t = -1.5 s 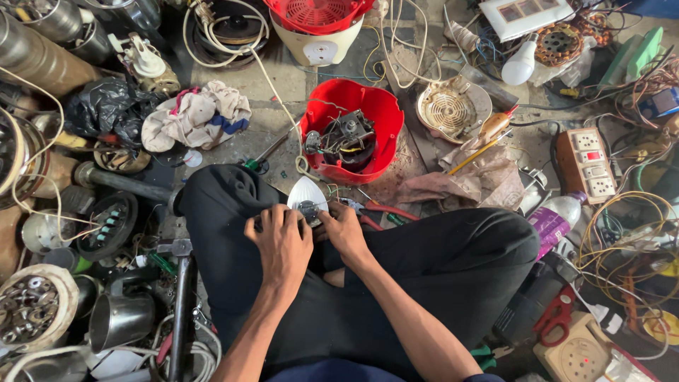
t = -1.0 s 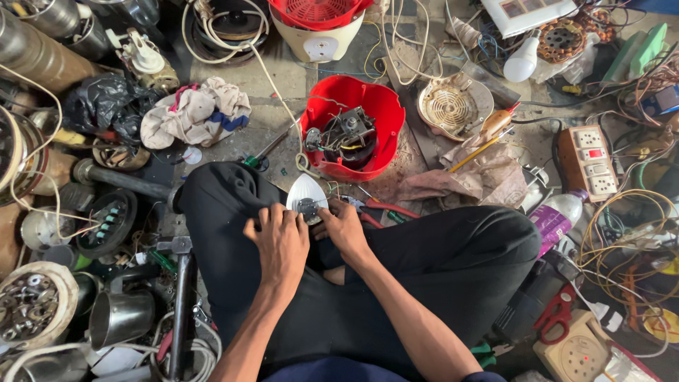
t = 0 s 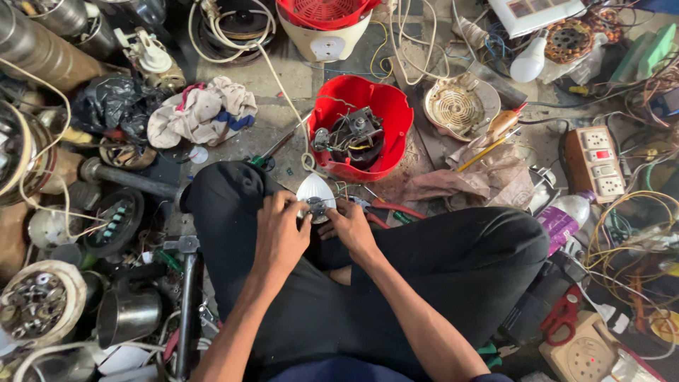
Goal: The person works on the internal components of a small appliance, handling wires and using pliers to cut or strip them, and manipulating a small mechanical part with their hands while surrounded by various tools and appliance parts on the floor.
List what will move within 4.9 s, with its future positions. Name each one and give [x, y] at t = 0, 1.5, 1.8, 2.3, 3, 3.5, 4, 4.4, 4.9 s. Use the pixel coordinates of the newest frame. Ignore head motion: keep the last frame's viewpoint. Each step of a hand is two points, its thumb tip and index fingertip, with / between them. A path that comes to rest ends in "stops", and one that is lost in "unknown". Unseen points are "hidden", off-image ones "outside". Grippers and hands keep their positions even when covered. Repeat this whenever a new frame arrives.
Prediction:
left hand: [310, 215]/[303, 204] [313, 216]/[310, 211] [314, 214]/[308, 212] [313, 216]/[307, 213] [313, 216]/[310, 211] [315, 217]/[304, 215] [302, 208]/[292, 203] [216, 142]/[206, 147] [293, 176]/[282, 159]
right hand: [326, 207]/[319, 209] [329, 207]/[324, 210] [327, 209]/[322, 212] [326, 210]/[321, 211] [328, 209]/[321, 212] [326, 209]/[321, 213] [327, 209]/[321, 211] [327, 209]/[321, 210] [327, 194]/[326, 194]

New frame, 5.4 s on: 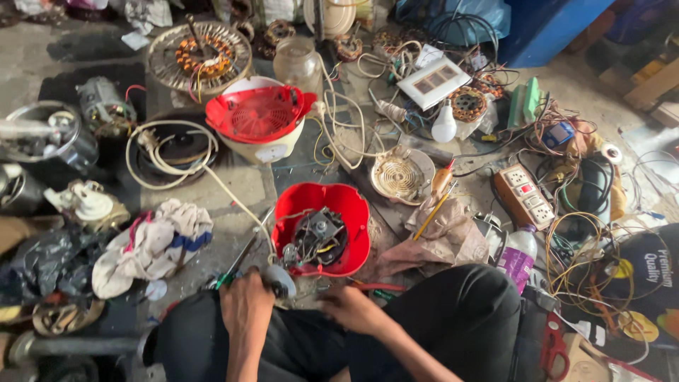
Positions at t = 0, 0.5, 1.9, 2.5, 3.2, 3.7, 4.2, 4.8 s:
red-handled pliers: [371, 288] [371, 288] hidden hidden [357, 298] [353, 287] [495, 271] [475, 247]
thin piece of wire: hidden hidden hidden [432, 53] [408, 193] [409, 199] [421, 201] [450, 227]
left hand: [264, 284]/[256, 282] [258, 266]/[252, 260] [394, 126]/[388, 121] [431, 49]/[430, 62] [398, 194]/[410, 199] [400, 204]/[404, 197] [424, 213]/[428, 211] [452, 248]/[451, 236]
right hand: [320, 307]/[319, 302] [411, 199]/[407, 200] [384, 218]/[382, 220] [416, 187]/[411, 186] [352, 311]/[355, 292] [372, 303]/[358, 291] [488, 311]/[469, 294] [472, 274]/[474, 251]

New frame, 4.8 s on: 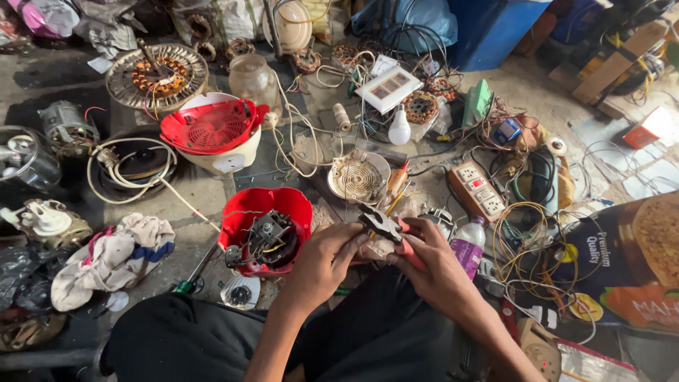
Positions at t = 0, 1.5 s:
left hand: [362, 237]/[364, 226] [364, 244]/[364, 242]
right hand: [392, 261]/[395, 240] [384, 268]/[385, 251]

